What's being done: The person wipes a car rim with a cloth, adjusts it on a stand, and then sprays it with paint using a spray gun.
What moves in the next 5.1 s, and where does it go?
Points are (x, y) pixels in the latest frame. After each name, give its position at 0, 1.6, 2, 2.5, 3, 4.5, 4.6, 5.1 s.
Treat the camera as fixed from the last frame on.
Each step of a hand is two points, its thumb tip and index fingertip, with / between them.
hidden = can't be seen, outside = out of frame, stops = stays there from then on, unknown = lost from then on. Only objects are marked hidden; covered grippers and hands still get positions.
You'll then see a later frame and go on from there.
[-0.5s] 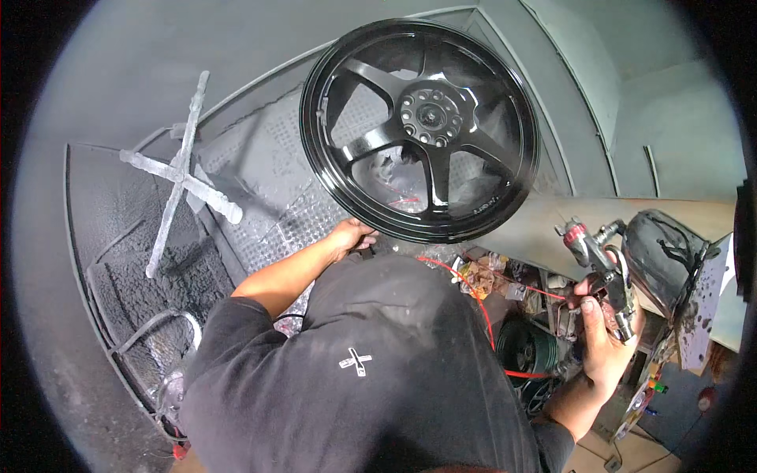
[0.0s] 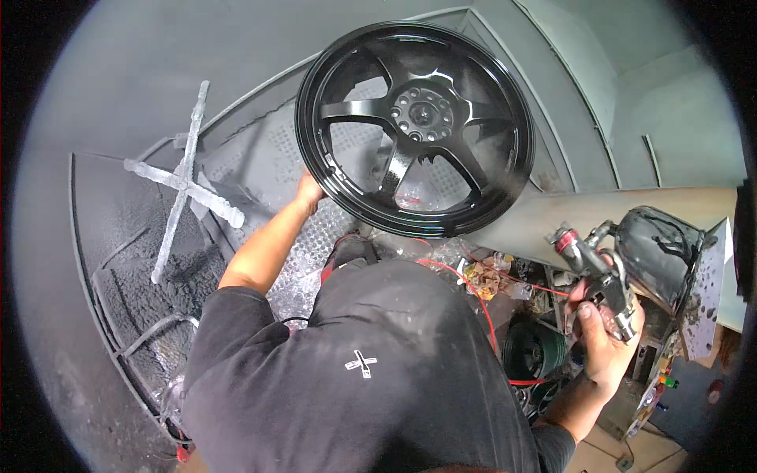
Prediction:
glossy black six-spoke rim: (420, 122) (418, 121) (420, 118) (419, 120) (588, 278) stops
spray gun with black cup and white paper strainer: (613, 279) (553, 259) (602, 286) (518, 291) (559, 284) (513, 342) (525, 334) (581, 306)
red air hose: (483, 307) (493, 296) (480, 294) (497, 338) (489, 316) (421, 330) (438, 323) (524, 303)
left hand: (329, 167)/(334, 168) (360, 227)/(364, 224) (350, 215)/(355, 219) (356, 223)/(360, 224) (367, 265)/(369, 273) (448, 365)/(444, 355) (464, 356)/(460, 347) (536, 333)/(533, 325)
right hand: (581, 309)/(592, 266) (523, 300)/(532, 251) (570, 290)/(598, 261) (504, 322)/(504, 283) (537, 287)/(557, 265) (511, 333)/(513, 330) (524, 326)/(527, 323) (582, 300)/(581, 297)

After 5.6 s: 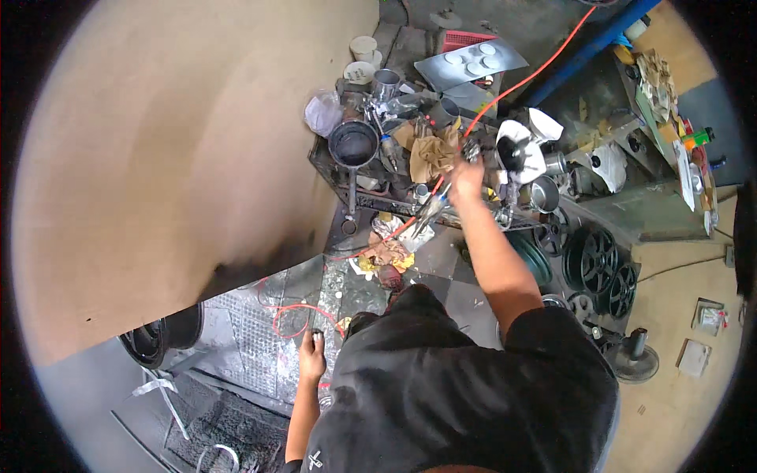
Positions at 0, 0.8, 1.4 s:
spray gun with black cup and white paper strainer: (479, 156) (484, 141) (493, 145)
red air hose: (304, 307) (306, 334) (311, 356)
silver spray gun with metal cup: (393, 105) (393, 105) (382, 93)
left hand: (321, 335)/(321, 333) (333, 381)/(326, 379) (356, 409)/(349, 406)
right hand: (454, 156)/(463, 145) (463, 142)/(476, 139) (376, 109)/(387, 106)

